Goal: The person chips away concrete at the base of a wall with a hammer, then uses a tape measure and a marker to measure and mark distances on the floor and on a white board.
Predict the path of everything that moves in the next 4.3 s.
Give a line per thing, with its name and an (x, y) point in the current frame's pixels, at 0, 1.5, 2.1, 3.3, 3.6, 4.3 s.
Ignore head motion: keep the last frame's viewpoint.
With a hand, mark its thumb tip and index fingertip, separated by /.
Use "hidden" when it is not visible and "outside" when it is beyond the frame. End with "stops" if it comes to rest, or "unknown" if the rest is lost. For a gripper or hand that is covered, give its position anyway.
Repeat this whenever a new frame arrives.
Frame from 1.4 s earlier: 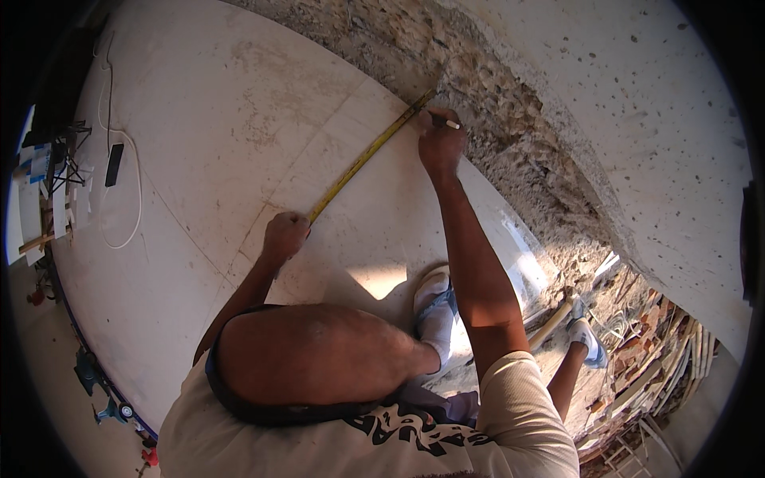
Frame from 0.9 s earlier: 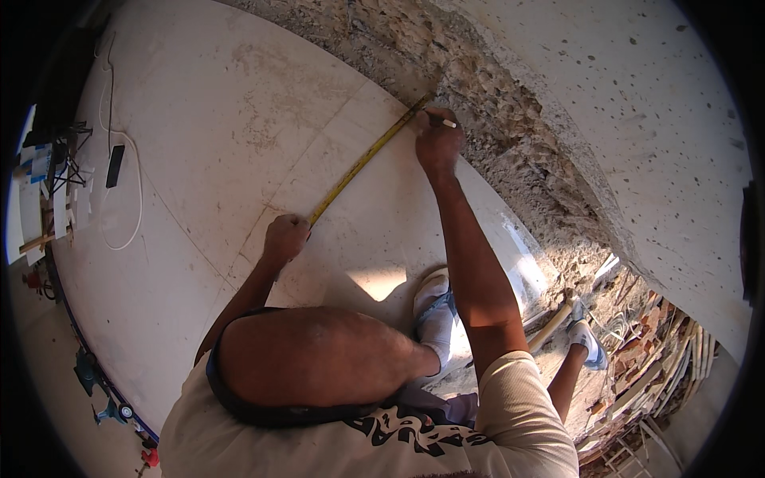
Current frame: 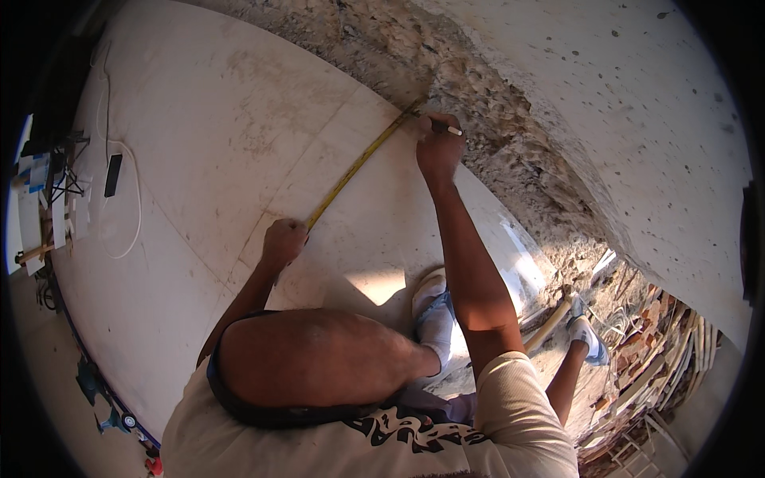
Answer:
orange and black tape measure with yellow blade: (304, 232) (370, 276) (417, 292) (499, 317) (485, 298) (482, 283)
black marker with white end: (446, 127) (513, 285) (534, 280) (533, 306) (517, 278) (504, 260)
left hand: (302, 226)/(301, 236) (380, 268)/(368, 268) (451, 300)/(425, 289) (519, 337)/(513, 299) (502, 312)/(496, 284) (494, 300)/(483, 272)
right hand: (424, 119)/(431, 119) (508, 282)/(498, 271) (524, 276)/(507, 280) (528, 304)/(518, 299) (511, 281)/(506, 278) (496, 264)/(493, 270)

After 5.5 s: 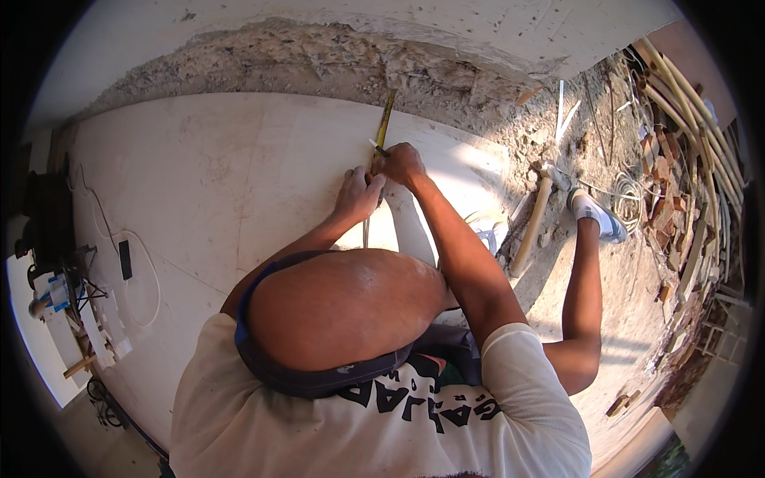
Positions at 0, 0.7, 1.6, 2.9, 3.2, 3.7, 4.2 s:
orange and black tape measure with yellow blade: (374, 179) (370, 174) (437, 189) (449, 197) stops
black marker with white end: (379, 149) (377, 144) (451, 165) (457, 162) (457, 161) (460, 162) (464, 164)
left hand: (386, 183)/(372, 176) (380, 171)/(364, 170) (444, 195)/(431, 188) (450, 188)/(438, 185) (450, 188)/(437, 186) (450, 188)/(438, 184) (455, 190)/(442, 182)
right hand: (380, 163)/(384, 162) (376, 156)/(382, 158) (445, 175)/(448, 181) (451, 171)/(456, 177) (450, 172)/(456, 178) (453, 171)/(455, 178) (458, 171)/(463, 178)

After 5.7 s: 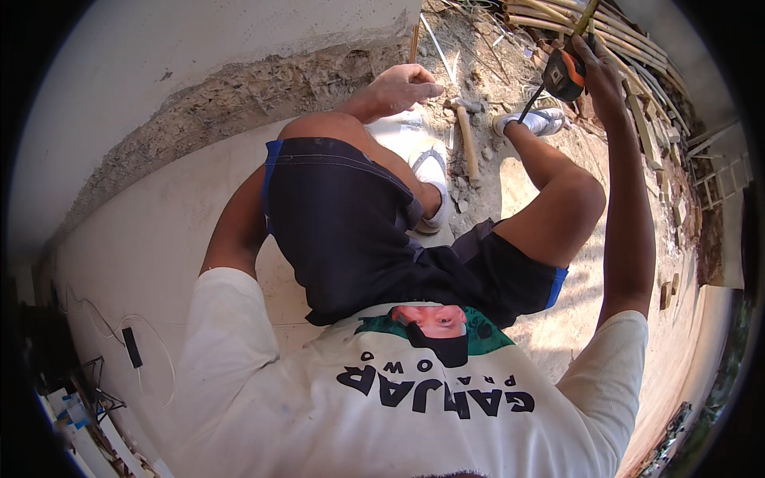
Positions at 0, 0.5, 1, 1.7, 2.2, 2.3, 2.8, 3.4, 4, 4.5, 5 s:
orange and black tape measure with yellow blade: (564, 74) (539, 45) (518, 24) (426, 122) (418, 162) (419, 164) (421, 162) (419, 172) stops
black marker with white end: (592, 41) hidden hidden (430, 89) (408, 107) (406, 109) (412, 97) (412, 92) (419, 85) (464, 62) (462, 61)
left hand: (442, 90)/(433, 89) (394, 183)/(399, 178) (426, 89)/(419, 84) (422, 104)/(425, 118) (413, 141)/(418, 153) (414, 144)/(420, 154) (414, 144)/(418, 154) (410, 155)/(415, 166) (413, 154)/(417, 166) (415, 149)/(419, 162) (413, 157)/(416, 169)

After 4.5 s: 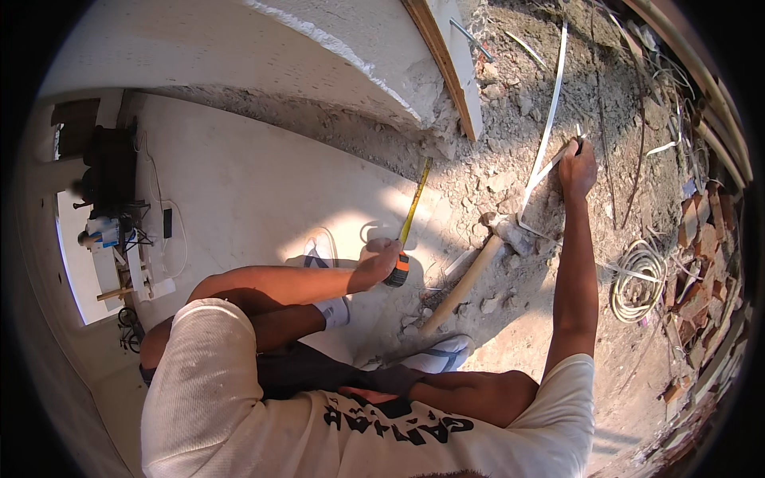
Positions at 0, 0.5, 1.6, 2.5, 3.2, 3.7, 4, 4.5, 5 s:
orange and black tape measure with yellow blade: (397, 269) (394, 271) (398, 272) (408, 270) (406, 268) (406, 268) (408, 266) (407, 264) (291, 252)
black marker with white end: (578, 140) (573, 140) (573, 144) (567, 150) (569, 148) (571, 146) (572, 147) (570, 145) (564, 147)
left hand: (400, 242)/(401, 255) (397, 246)/(394, 259) (400, 246)/(398, 258) (405, 245)/(399, 258) (403, 244)/(397, 256) (402, 244)/(397, 255) (403, 244)/(397, 255) (405, 240)/(398, 250) (292, 227)/(289, 237)

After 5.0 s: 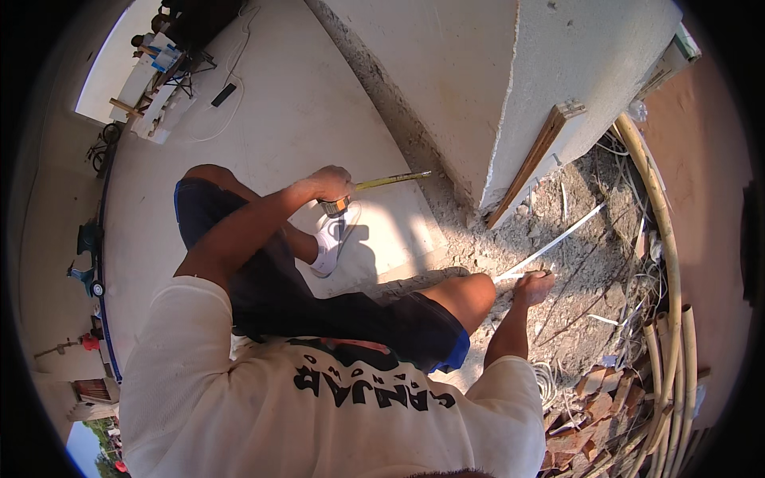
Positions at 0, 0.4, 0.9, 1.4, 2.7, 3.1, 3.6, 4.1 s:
orange and black tape measure with yellow blade: (336, 203) (190, 119) (262, 139) (335, 121) (335, 116) (335, 124) (339, 133) (341, 134)
black marker with white end: (540, 274) (561, 279) (529, 382) (508, 338) (401, 177) (402, 184) (404, 190) (404, 194)
left hand: (351, 189)/(341, 192) (206, 94)/(198, 105) (267, 129)/(265, 128) (339, 110)/(336, 114) (340, 105)/(336, 110) (340, 112)/(336, 118) (344, 121)/(341, 127) (346, 121)/(342, 127)
right hand: (542, 272)/(545, 274) (555, 275)/(561, 275) (524, 375)/(526, 373) (507, 328)/(511, 329) (393, 176)/(395, 178) (394, 183)/(395, 186) (396, 187)/(397, 193) (398, 190)/(398, 194)

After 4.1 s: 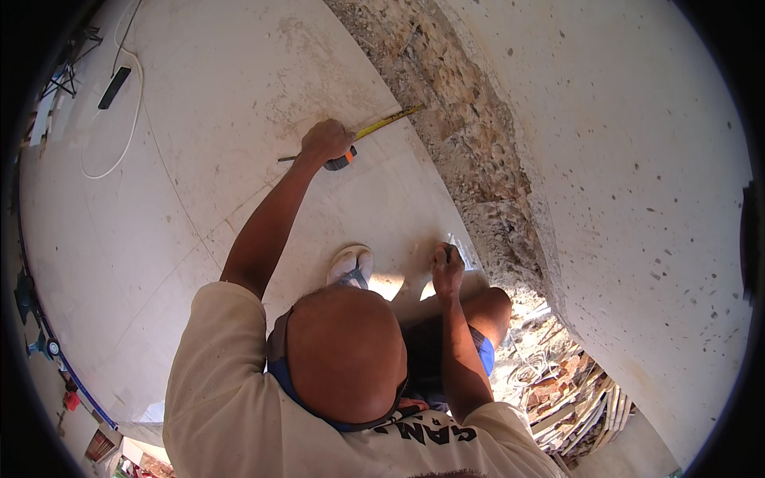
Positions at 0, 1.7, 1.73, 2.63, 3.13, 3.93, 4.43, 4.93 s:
orange and black tape measure with yellow blade: (342, 158) (344, 158) (344, 159) (395, 265) (399, 277) (426, 301) (418, 295) (419, 295)
black marker with white end: (448, 252) (444, 250) (444, 251) (460, 265) (468, 274) (491, 315) (482, 307) (478, 304)
left hand: (349, 137)/(340, 144) (352, 137)/(342, 142) (352, 139)/(342, 144) (411, 241)/(402, 244) (416, 257)/(409, 262) (443, 290)/(435, 288) (433, 281)/(427, 278) (430, 285)/(424, 281)
right hand: (441, 248)/(437, 249) (436, 248)/(434, 248) (437, 248)/(434, 248) (454, 261)/(447, 257) (461, 271)/(454, 267) (487, 311)/(481, 306) (478, 304)/(471, 300) (473, 304)/(467, 300)

